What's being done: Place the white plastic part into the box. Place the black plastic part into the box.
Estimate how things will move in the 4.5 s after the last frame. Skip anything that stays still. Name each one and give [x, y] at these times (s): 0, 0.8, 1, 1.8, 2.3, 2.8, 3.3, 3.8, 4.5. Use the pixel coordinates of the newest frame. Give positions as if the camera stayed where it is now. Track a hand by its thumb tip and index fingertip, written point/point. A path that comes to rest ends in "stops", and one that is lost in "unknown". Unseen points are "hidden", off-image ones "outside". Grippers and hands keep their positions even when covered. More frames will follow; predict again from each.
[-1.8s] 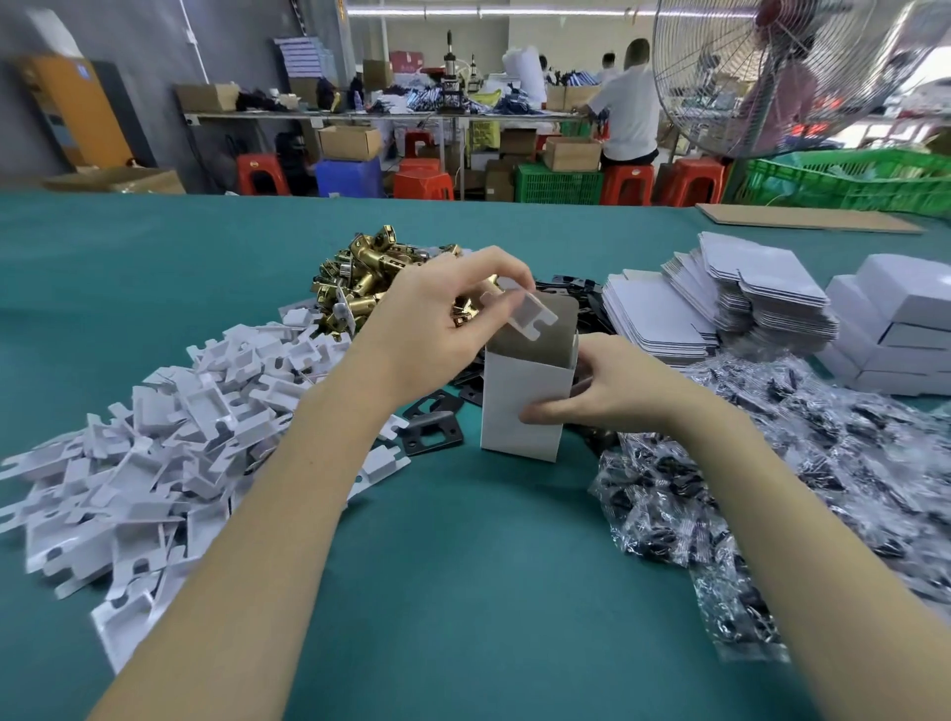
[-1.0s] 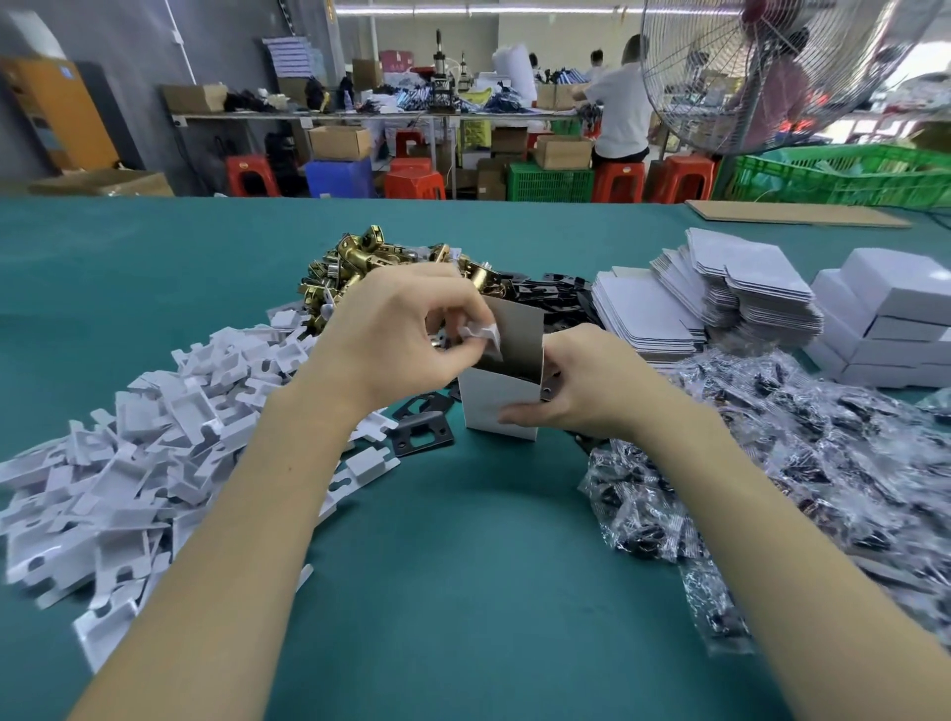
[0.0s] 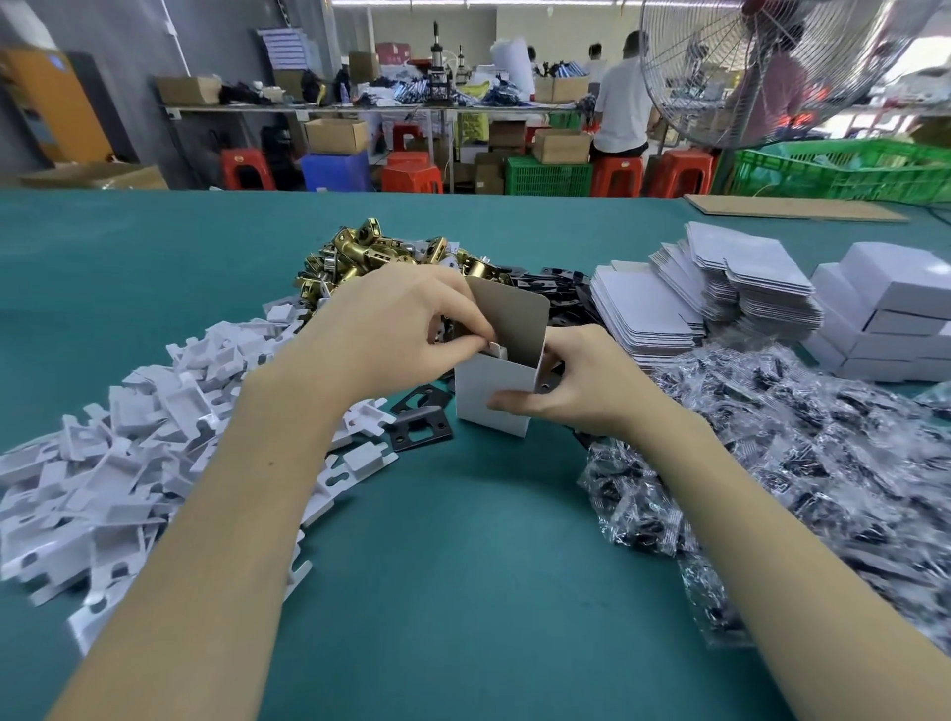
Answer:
small white cardboard box: [498, 378] [528, 332] [516, 337] [533, 357] [525, 375] stops
black strike plate: hidden hidden hidden hidden [607, 277] [552, 297] [526, 302] [525, 319] hidden
left hand: [479, 330]/[496, 343] [528, 335]/[520, 327] [517, 345]/[514, 337] [536, 377]/[509, 351] [534, 380]/[500, 349] [537, 377]/[497, 336] [538, 382]/[501, 343] stops
right hand: [490, 400]/[512, 374] [537, 329]/[539, 306] [574, 283]/[547, 315] [584, 329]/[574, 322] [624, 286]/[622, 264] [581, 293]/[556, 287] [554, 292]/[537, 281] [553, 309]/[514, 303] [544, 346]/[511, 332]

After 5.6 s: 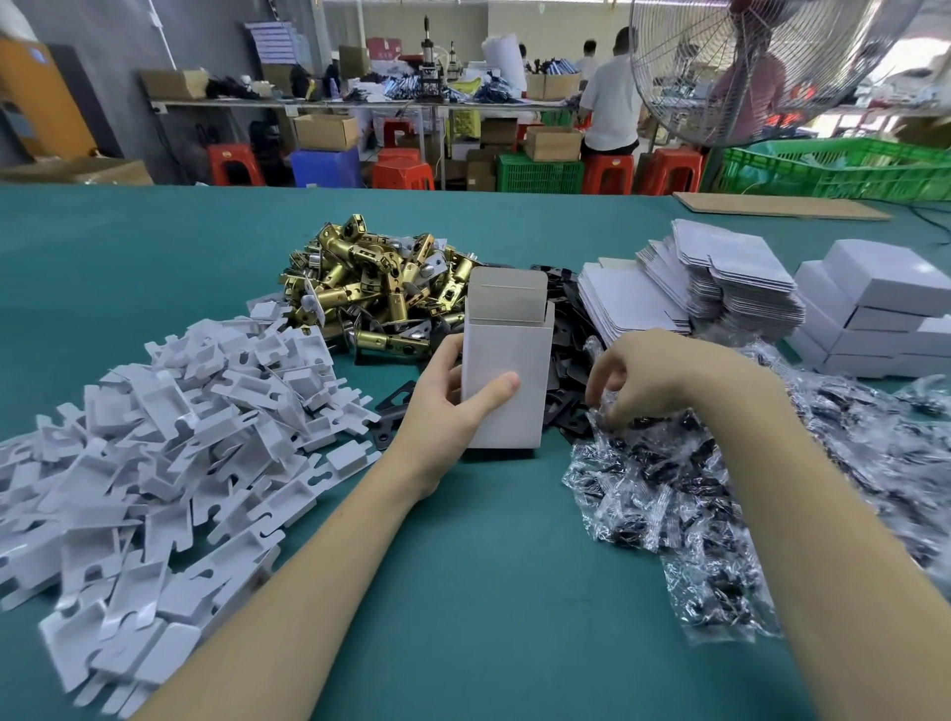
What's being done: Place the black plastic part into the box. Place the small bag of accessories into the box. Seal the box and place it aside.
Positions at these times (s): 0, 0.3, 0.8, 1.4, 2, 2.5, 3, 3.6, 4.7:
small clear bag of screws: [606, 416] [608, 407] [609, 364] [542, 260] hidden hidden hidden hidden hidden
left hand: [515, 376]/[497, 340] [516, 376]/[498, 338] [517, 376]/[498, 336] [519, 378]/[504, 339] [522, 384]/[506, 344] [511, 356]/[505, 346] [484, 327]/[519, 339] [482, 337]/[460, 321] [471, 341]/[476, 327]
right hand: [603, 419]/[582, 403] [600, 373]/[590, 378] [617, 334]/[585, 336] [546, 248]/[555, 226] [502, 299]/[532, 351] [535, 260]/[524, 292] [555, 307]/[549, 297] [530, 314]/[527, 316] [528, 324]/[515, 288]

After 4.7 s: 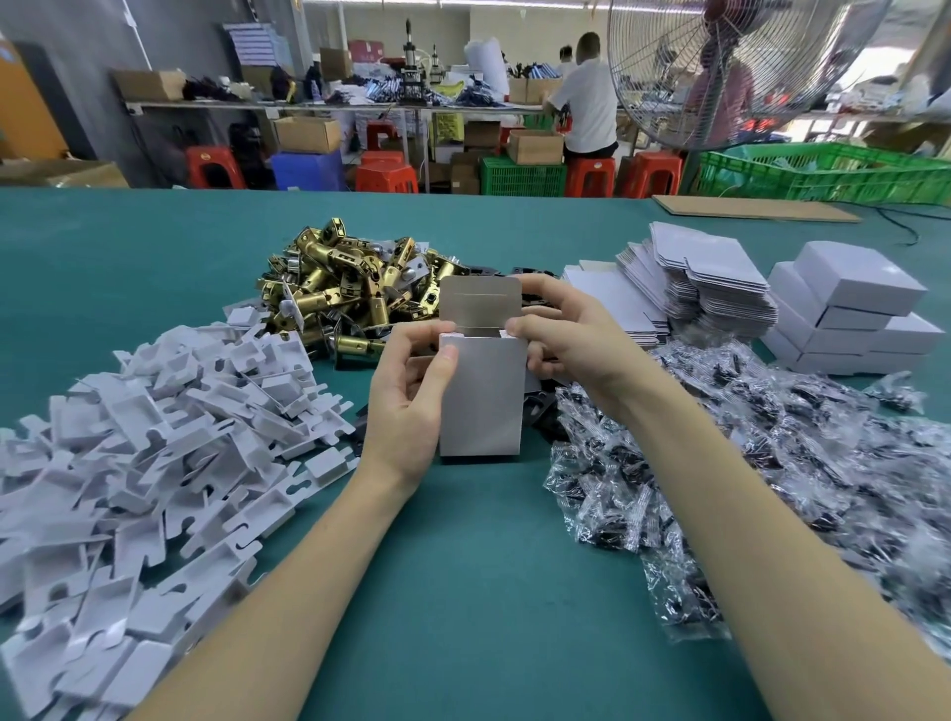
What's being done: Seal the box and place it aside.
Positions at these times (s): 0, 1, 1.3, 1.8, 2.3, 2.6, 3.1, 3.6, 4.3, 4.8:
small white cardboard box: [481, 387] [481, 393] [480, 392] [480, 392] [480, 394] [479, 394] [480, 396] [479, 396] [479, 385] [494, 345]
left hand: [450, 345]/[455, 332] [457, 323]/[466, 336] [460, 322]/[469, 320] [461, 322]/[471, 324] [454, 327]/[467, 332] [452, 328]/[474, 327] [462, 343]/[456, 324] [462, 348]/[454, 337] [488, 372]/[439, 305] [476, 354]/[482, 352]
right hand: [507, 327]/[493, 292] [516, 332]/[480, 333] [503, 328]/[479, 314] [501, 329]/[479, 311] [506, 329]/[478, 315] [507, 323]/[479, 315] [508, 331]/[484, 321] [512, 335]/[484, 326] [498, 361]/[482, 320] [518, 313]/[520, 283]

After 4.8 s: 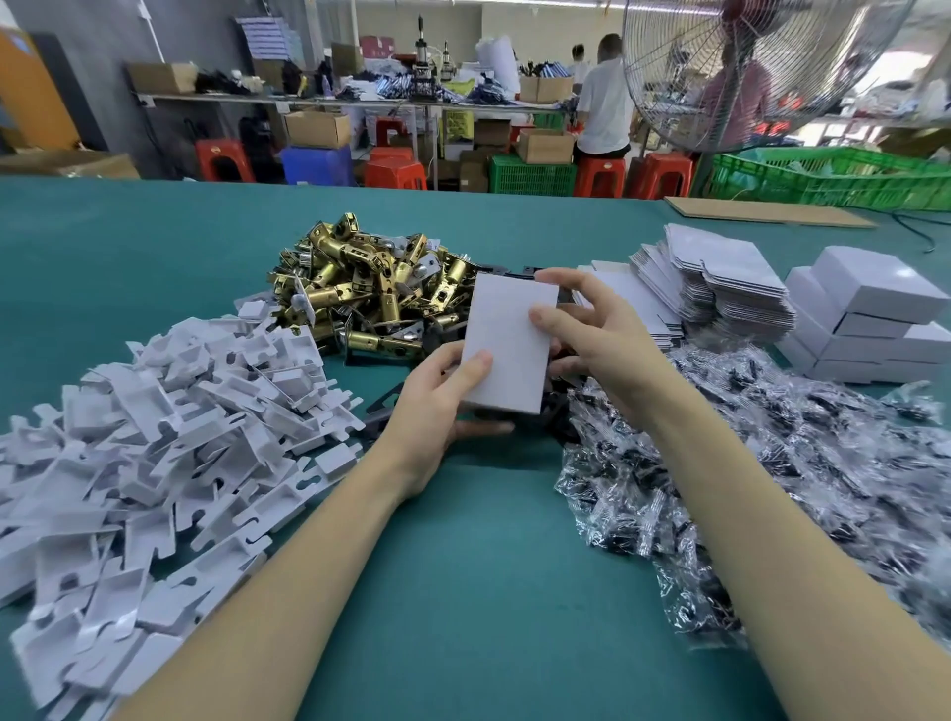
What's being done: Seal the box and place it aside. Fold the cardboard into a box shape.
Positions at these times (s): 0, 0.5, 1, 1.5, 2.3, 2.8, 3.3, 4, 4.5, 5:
small white cardboard box: [508, 343] [489, 340] [488, 335] [497, 322] [759, 188] [880, 214] [885, 251] [907, 257] stops
left hand: [489, 352]/[495, 350] [481, 349]/[476, 353] [488, 359]/[473, 345] [482, 313]/[486, 336] [748, 247]/[749, 248] [811, 361]/[811, 366] [809, 358]/[810, 375] [770, 327]/[788, 349] [598, 284]/[623, 308] [532, 338]/[537, 364]
right hand: [533, 311]/[535, 281] [497, 394]/[505, 286] [509, 375]/[505, 299] [469, 387]/[505, 295] [763, 244]/[772, 197] [844, 250]/[887, 241] [900, 265]/[935, 246] [836, 252]/[876, 227] [615, 294]/[614, 293] [587, 336]/[589, 326]

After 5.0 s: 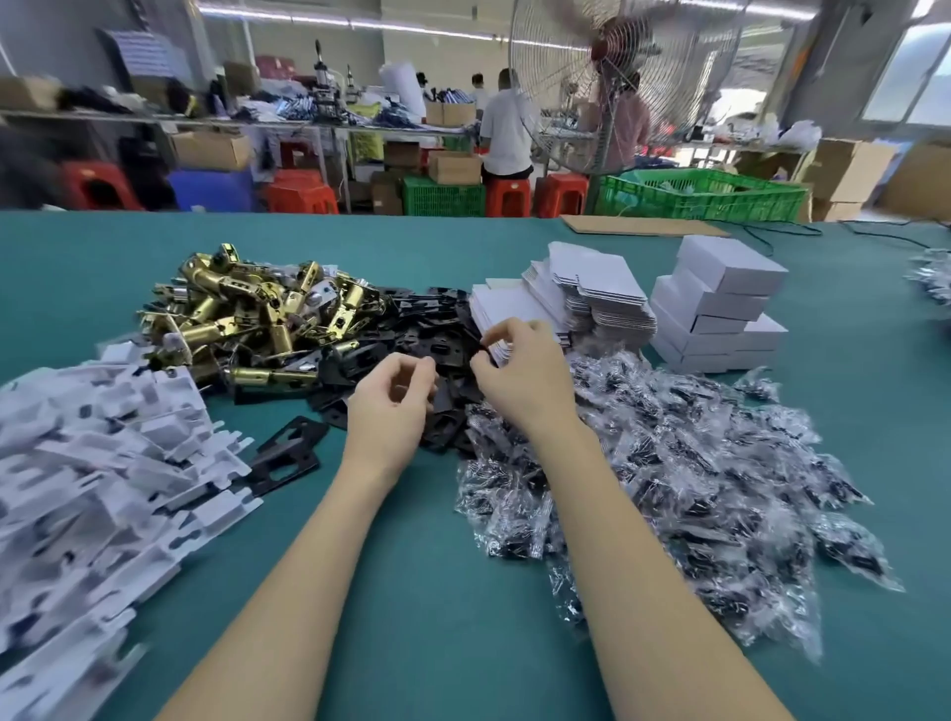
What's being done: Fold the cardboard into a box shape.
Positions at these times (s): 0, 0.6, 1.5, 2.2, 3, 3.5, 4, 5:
white cardboard box blank: [508, 309] [514, 313] [463, 320] [396, 338] [447, 360] [421, 394] [410, 400] [418, 392]
left hand: [426, 359]/[433, 384] [428, 361]/[437, 384] [429, 344]/[422, 349] [366, 301]/[424, 305] [402, 288]/[442, 306] [441, 336]/[466, 347] [439, 335]/[466, 347] [445, 303]/[456, 313]
right hand: [479, 353]/[481, 343] [486, 382]/[470, 336] [519, 342]/[521, 293] [445, 395]/[448, 386] [479, 308]/[473, 288] [432, 337]/[403, 306] [404, 353]/[390, 309] [428, 353]/[424, 307]

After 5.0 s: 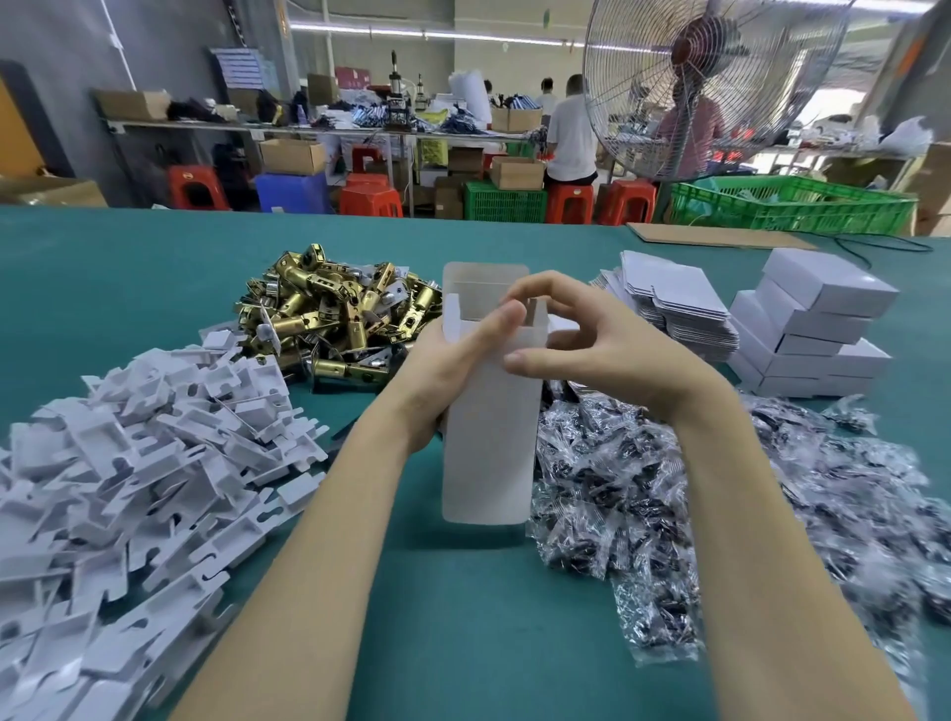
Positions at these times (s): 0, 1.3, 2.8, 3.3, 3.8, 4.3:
white cardboard box blank: [492, 395] [504, 365] [497, 388] [498, 395] [507, 405] [519, 414]
left hand: [524, 310]/[529, 319] [484, 340]/[482, 287] [482, 299]/[483, 300] [479, 318]/[492, 308] [482, 324]/[495, 315] [496, 351]/[515, 319]
right hand: [503, 357]/[501, 312] [529, 324]/[530, 297] [515, 338]/[514, 323] [511, 342]/[508, 321] [512, 348]/[515, 300] [529, 333]/[525, 328]

